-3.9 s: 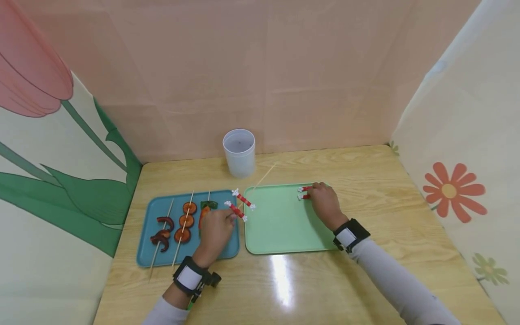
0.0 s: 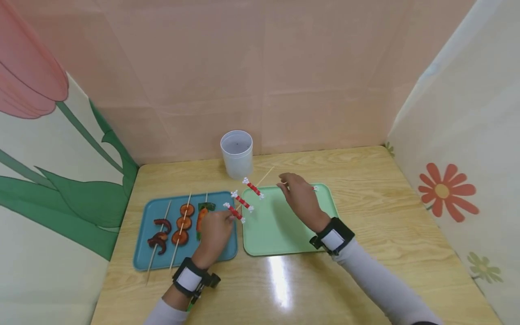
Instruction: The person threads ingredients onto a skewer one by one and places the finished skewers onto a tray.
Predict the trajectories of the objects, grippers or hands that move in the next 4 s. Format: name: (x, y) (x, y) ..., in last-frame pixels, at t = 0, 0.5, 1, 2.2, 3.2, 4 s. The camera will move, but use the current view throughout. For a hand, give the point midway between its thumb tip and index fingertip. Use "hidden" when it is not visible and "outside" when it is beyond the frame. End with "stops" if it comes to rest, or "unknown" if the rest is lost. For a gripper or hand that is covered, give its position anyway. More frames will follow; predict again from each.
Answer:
wooden skewer with red candies: (245, 198) (236, 207) (235, 207) (245, 203) (243, 207) (225, 207)
red and white wrapped candy: (253, 189) (244, 197) (243, 196) (254, 194) (251, 198) (225, 199)
red and white wrapped candy: (313, 188) (304, 190) (302, 189) (274, 170) (261, 182) (227, 185)
left hand: (249, 215) (240, 224) (239, 224) (247, 221) (246, 225) (238, 233)
right hand: (293, 183) (321, 189) (318, 190) (288, 174) (275, 186) (257, 196)

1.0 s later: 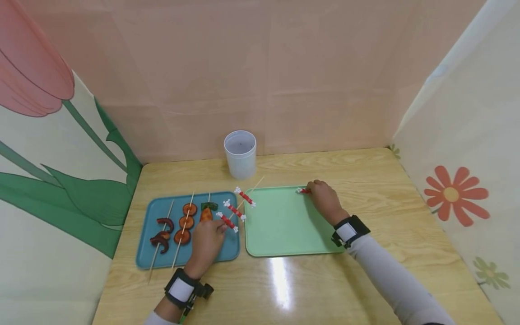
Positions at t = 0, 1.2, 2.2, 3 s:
wooden skewer with red candies: (237, 208) (248, 204) (245, 207) (227, 207)
red and white wrapped candy: (245, 197) (257, 194) (254, 198) (228, 199)
red and white wrapped candy: (306, 190) (278, 171) (263, 183) (230, 185)
right hand: (321, 191) (291, 175) (278, 187) (260, 196)

